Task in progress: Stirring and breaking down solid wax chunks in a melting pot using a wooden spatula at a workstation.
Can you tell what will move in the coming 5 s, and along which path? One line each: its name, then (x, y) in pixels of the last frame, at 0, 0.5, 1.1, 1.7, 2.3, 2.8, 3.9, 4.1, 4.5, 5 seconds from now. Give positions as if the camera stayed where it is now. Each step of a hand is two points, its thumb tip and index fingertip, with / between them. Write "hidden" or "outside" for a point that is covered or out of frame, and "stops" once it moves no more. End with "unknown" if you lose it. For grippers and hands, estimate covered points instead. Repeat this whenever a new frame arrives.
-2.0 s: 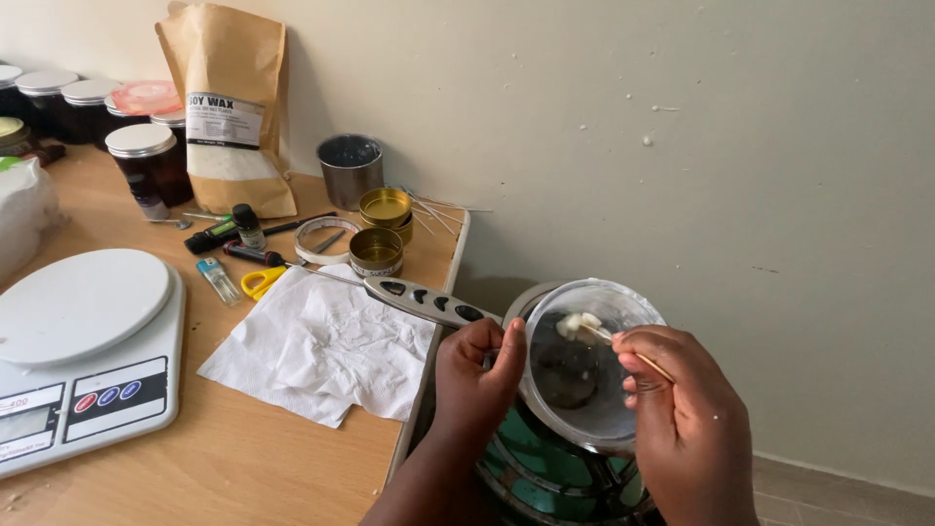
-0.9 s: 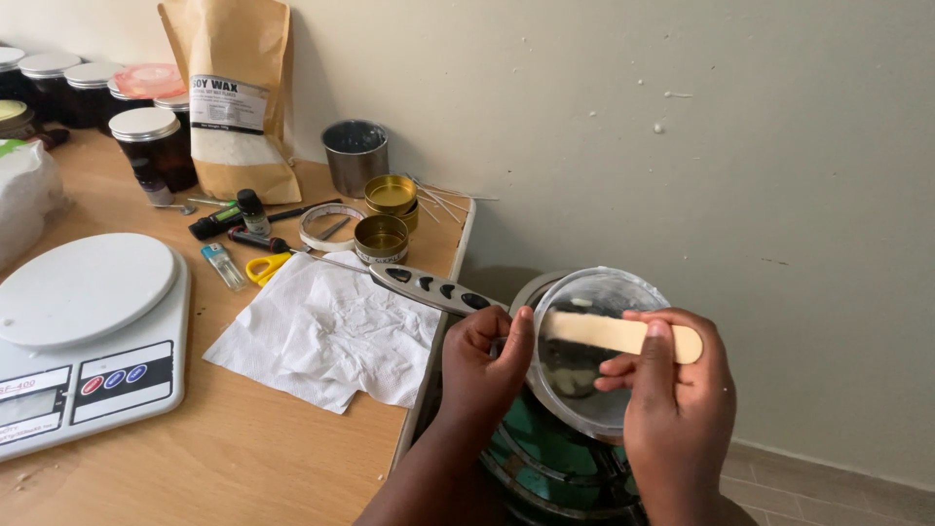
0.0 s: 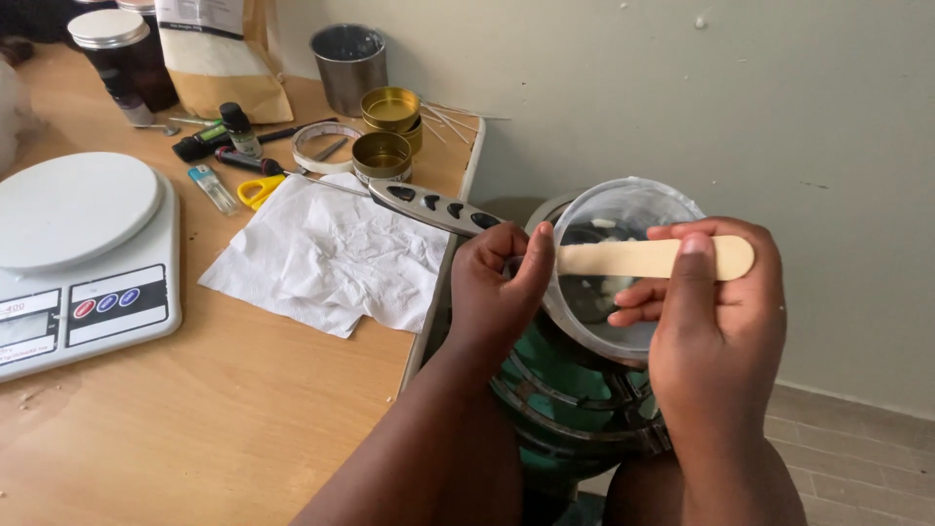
wooden spatula: (652, 259) (686, 266) (653, 248) (690, 271) (708, 246) (734, 244) (765, 209) (807, 220) (704, 243) (757, 246)
clear plastic melting jug: (627, 270) (633, 267) (630, 264) (638, 264) (644, 264) stops
right hand: (702, 239)/(682, 238) (723, 241)/(702, 246) (701, 236)/(679, 237) (728, 240)/(699, 250) (738, 235)/(720, 251) (791, 218)/(768, 239) (854, 202)/(809, 210) (887, 185)/(858, 212) (743, 237)/(721, 236) (802, 231)/(813, 223)

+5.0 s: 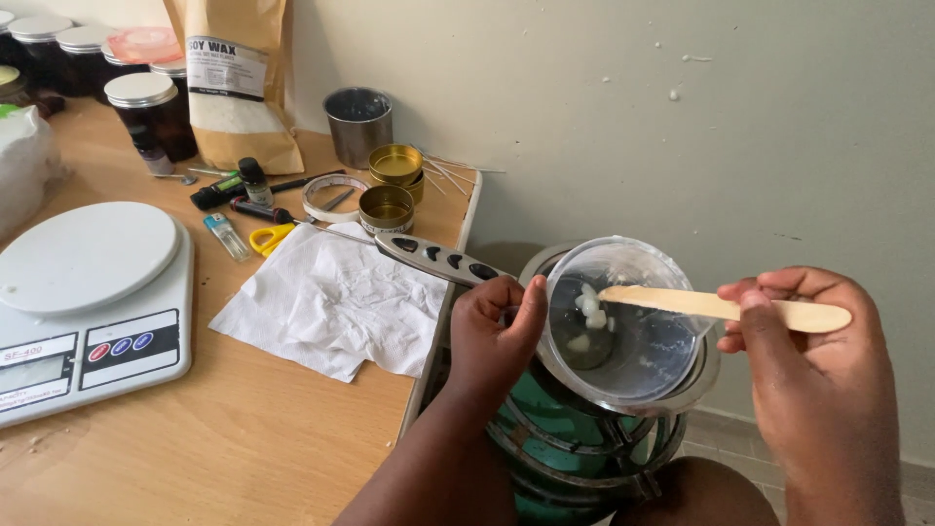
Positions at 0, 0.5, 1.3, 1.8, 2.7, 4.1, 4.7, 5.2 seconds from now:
wooden spatula: (716, 305) (713, 276) (628, 252) (700, 305) (655, 273) (712, 277) (759, 256) hidden
left hand: (540, 282)/(510, 329) (535, 281)/(544, 306) (537, 281)/(512, 336) stops
right hand: (752, 294)/(762, 287) (755, 252)/(728, 261) (647, 226)/(625, 238) (737, 286)/(726, 286) (676, 268)/(651, 268) (761, 259)/(739, 252) (803, 225)/(780, 242) unknown

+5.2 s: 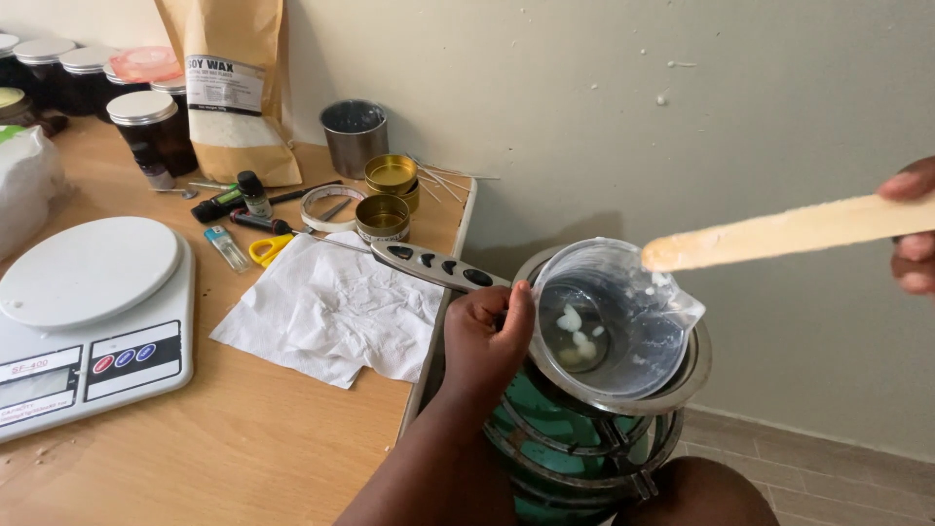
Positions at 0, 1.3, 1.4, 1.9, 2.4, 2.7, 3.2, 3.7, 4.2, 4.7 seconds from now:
wooden spatula: hidden (810, 276) (795, 284) (745, 247) (723, 281) (655, 238) (608, 338) (615, 294) (634, 313) (638, 306)

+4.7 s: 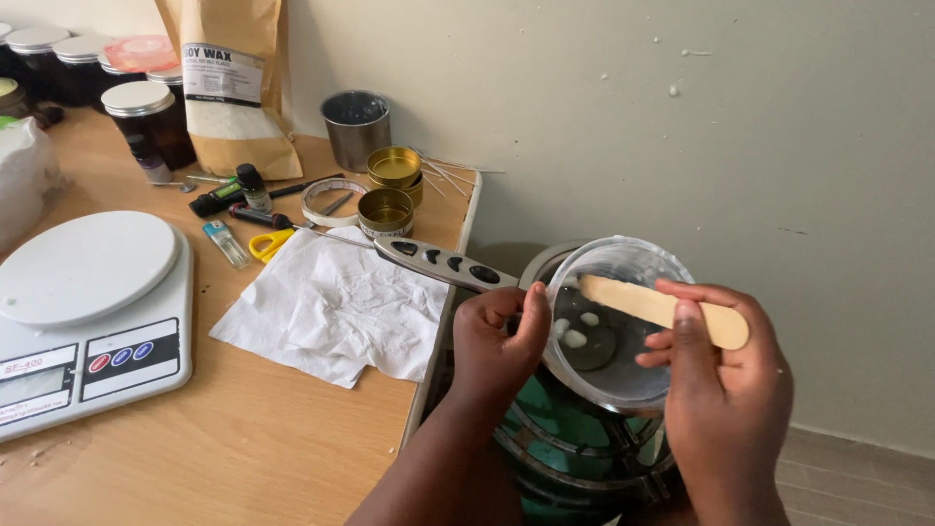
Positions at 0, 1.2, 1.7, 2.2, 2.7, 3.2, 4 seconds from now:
wooden spatula: (659, 308) (616, 294) (636, 296) (625, 307) (649, 321) (670, 302) (655, 318)
clear plastic melting jug: (621, 320) (602, 303) (595, 298) (601, 301) (611, 310) stops
left hand: (540, 288)/(510, 342) (553, 297)/(548, 309) (547, 292)/(546, 308) (553, 294)/(548, 316) (556, 301)/(552, 316) (555, 301)/(552, 314) (553, 300)/(546, 330)
right hand: (688, 303)/(673, 293) (632, 264)/(620, 253) (658, 271)/(644, 267) (646, 282)/(630, 283) (670, 294)/(653, 299) (706, 279)/(686, 281) (675, 291)/(662, 300)

